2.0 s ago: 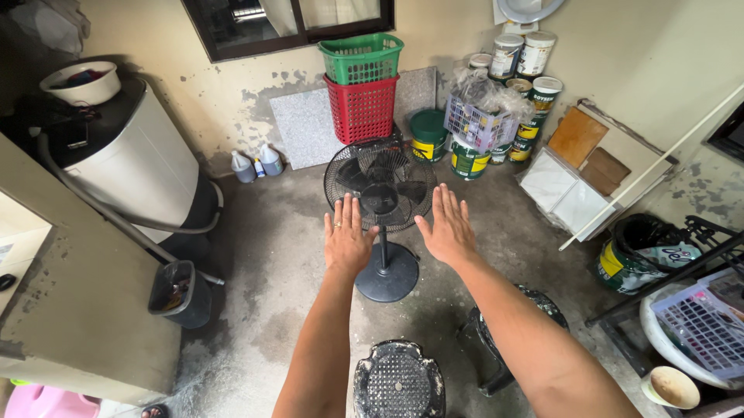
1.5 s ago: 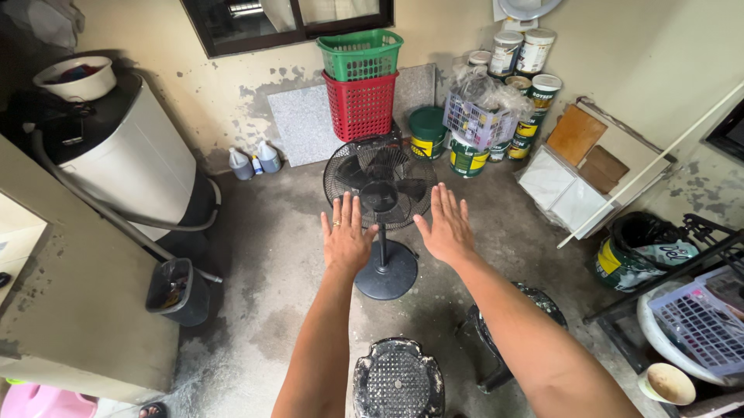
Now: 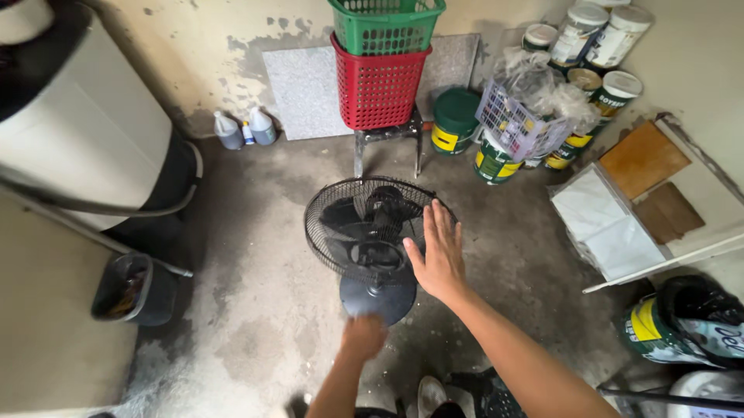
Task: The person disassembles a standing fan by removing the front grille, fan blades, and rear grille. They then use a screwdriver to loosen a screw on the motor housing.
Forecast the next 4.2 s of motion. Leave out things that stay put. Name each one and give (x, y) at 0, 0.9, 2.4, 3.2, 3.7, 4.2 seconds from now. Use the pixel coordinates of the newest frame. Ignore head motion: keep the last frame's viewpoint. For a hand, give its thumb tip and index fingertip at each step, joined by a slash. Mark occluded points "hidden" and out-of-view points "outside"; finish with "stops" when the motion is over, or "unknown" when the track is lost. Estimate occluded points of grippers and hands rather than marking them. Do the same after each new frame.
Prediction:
black wire front fan grille with round badge: (378, 242) (381, 243) (386, 239) (386, 243) (395, 243) (397, 237)
left hand: (386, 330)/(379, 320) (320, 178)/(325, 180) (333, 167)/(323, 175) (384, 199)/(361, 157) (398, 192)/(378, 154) (382, 195)/(362, 158)
right hand: (406, 242)/(429, 206) (451, 166)/(451, 162) (441, 145)/(436, 153) (418, 154)/(442, 163) (402, 145)/(413, 142) (475, 185)/(463, 187)

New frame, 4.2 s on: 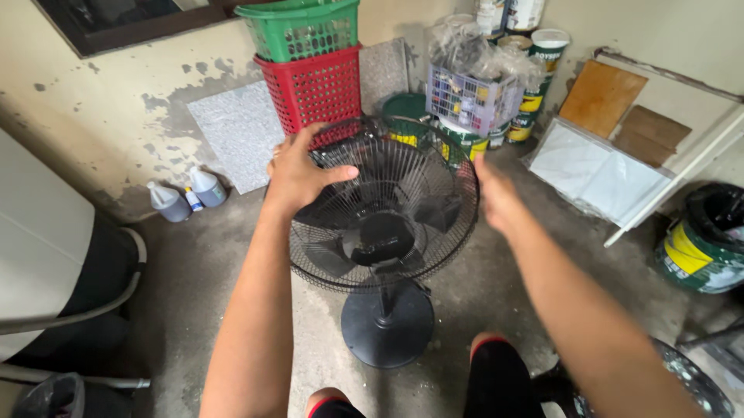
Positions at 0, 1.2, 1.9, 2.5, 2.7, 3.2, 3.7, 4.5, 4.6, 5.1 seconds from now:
left hand: (354, 178)/(320, 128) (264, 175)/(273, 179) (263, 248)/(291, 256) (265, 241)/(284, 259) (268, 235)/(287, 249) (266, 251)/(295, 270) (267, 254)/(312, 261) (279, 264)/(291, 259) (281, 259)/(288, 267) (296, 238)/(260, 226)
right hand: (478, 155)/(462, 163) (478, 193)/(473, 199) (472, 203)/(462, 218) (478, 184)/(456, 220) (479, 183)/(455, 218) (479, 188)/(454, 207) (465, 192)/(447, 199) (483, 191)/(471, 189) (484, 190)/(473, 189) (441, 276)/(427, 272)

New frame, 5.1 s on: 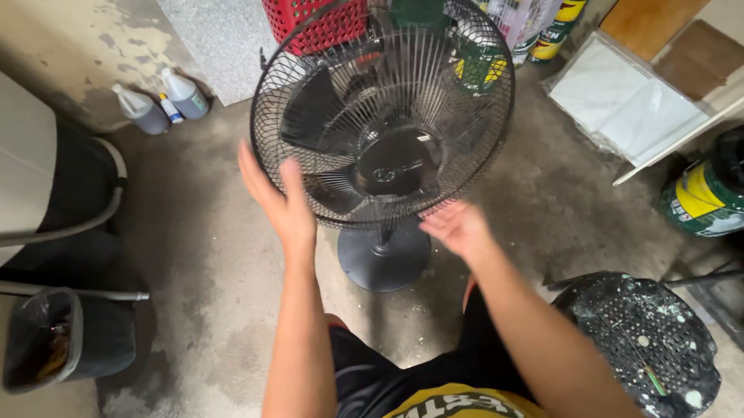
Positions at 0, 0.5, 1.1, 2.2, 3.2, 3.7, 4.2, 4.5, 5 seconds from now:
black wire front fan grille with round badge: (391, 139) (396, 145) (379, 140) (386, 156) (415, 209) (551, 223) (535, 206) (529, 191) (529, 191)
paint-splattered round black plastic stool: (639, 343) (639, 343) (639, 343) (639, 343) (608, 284) (530, 199) stops
green-handled screwdriver: (650, 374) (650, 374) (650, 374) (650, 374) hidden hidden hidden (622, 233) (534, 225)
left hand: (290, 160)/(244, 143) (379, 105)/(327, 10) (263, 134)/(239, 116) (247, 151)/(255, 158) (284, 186)/(305, 220) (485, 257)/(459, 235) (512, 275)/(504, 263) (486, 259)/(494, 238) (399, 278)/(396, 265)
right hand: (451, 205)/(436, 200) (411, 226)/(410, 214) (501, 148)/(503, 148) (509, 172)/(511, 168) (600, 306)/(618, 308) (537, 223)/(542, 221) (622, 243)/(619, 240) (598, 247)/(613, 240) (521, 235)/(536, 213)

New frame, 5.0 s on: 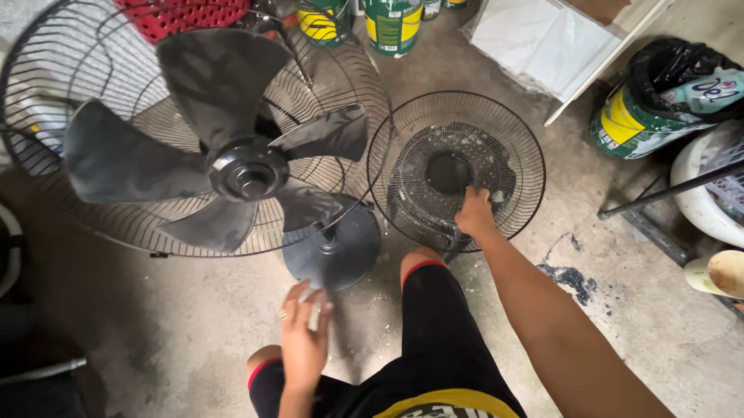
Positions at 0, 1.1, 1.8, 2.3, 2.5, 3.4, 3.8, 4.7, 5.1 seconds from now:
black five-blade fan propeller: (248, 172) (248, 172) (245, 153) (249, 152) (247, 154) (251, 156) (251, 156) (242, 163) (251, 151)
small black blade cap nut: (251, 182) (251, 182) (246, 171) (243, 171) (241, 172) (229, 189) (238, 185) (236, 190) (229, 179)
green-handled screwdriver: (471, 197) hidden (444, 214) stops
left hand: (328, 306)/(322, 293) (173, 217)/(160, 212) (193, 173)/(203, 178) (195, 174)/(202, 172) (194, 173)/(200, 171) (199, 178)/(207, 178) (197, 176)/(205, 174) (194, 185)/(199, 196) (203, 175)/(209, 190)
right hand: (460, 212)/(470, 186) (337, 132)/(341, 128) (246, 167)/(269, 156) (254, 185)/(255, 160) (251, 174)/(255, 155) (263, 195)/(263, 162) (260, 185)/(268, 157) (242, 200)/(270, 159) (249, 182)/(272, 154)

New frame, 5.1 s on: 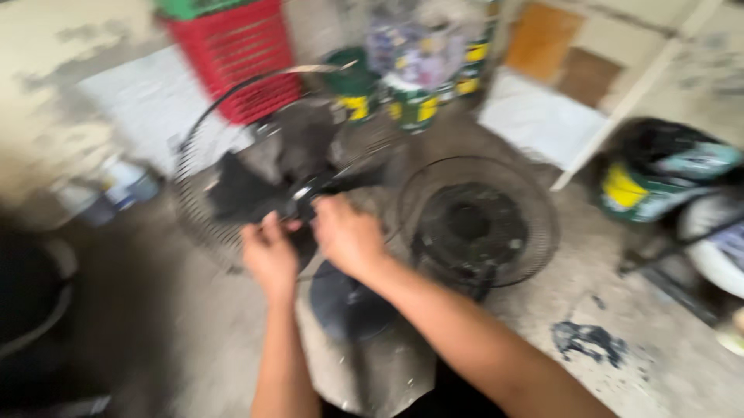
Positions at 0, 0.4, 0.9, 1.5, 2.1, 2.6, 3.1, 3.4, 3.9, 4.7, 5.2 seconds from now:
black five-blade fan propeller: (312, 197) (312, 200) (313, 210) (320, 213) (316, 206) (321, 198) (320, 202) (319, 205) (309, 204) (320, 192) (317, 198)
small black blade cap nut: (309, 207) (309, 221) (429, 271) (448, 244) stops
left hand: (271, 217)/(272, 229) (272, 218)/(275, 223) (269, 230)/(267, 228) (298, 243)/(291, 238) (261, 203)/(254, 198) (295, 175)/(283, 166) (291, 154)/(290, 155) (285, 159)/(281, 165) (315, 218)/(271, 218) (326, 214)/(288, 209) (329, 216)/(289, 217)
right hand: (308, 220)/(327, 199) (306, 225)/(321, 206) (429, 268)/(433, 259) (484, 254)/(483, 242) (333, 221)/(370, 193) (324, 207)/(330, 198) (326, 209)/(330, 202) (324, 213)/(330, 203) (320, 214)/(333, 176) (328, 210)/(344, 174) (329, 217)/(350, 189)

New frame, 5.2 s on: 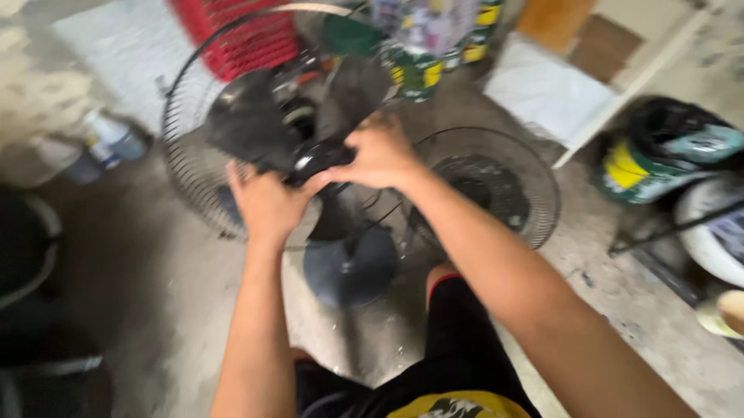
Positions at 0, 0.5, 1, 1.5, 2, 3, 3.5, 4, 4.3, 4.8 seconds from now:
black five-blade fan propeller: (319, 159) (341, 210) (515, 215) (506, 203) (473, 207) (463, 204) stops
left hand: (329, 180)/(287, 179) (347, 244)/(312, 210) (345, 298)/(329, 283) (338, 291)/(324, 276) (314, 251)/(294, 240) (226, 228)/(217, 211) (227, 226)/(219, 210) (224, 229)/(217, 213) stops
right hand: (330, 181)/(352, 152) (369, 229)/(382, 210) (517, 228)/(534, 213) (499, 210)/(508, 197) (491, 220)/(500, 184) (297, 158)/(325, 136) (298, 160)/(318, 142) (294, 159)/(317, 139) (297, 158)/(321, 139) (320, 172)/(302, 152)

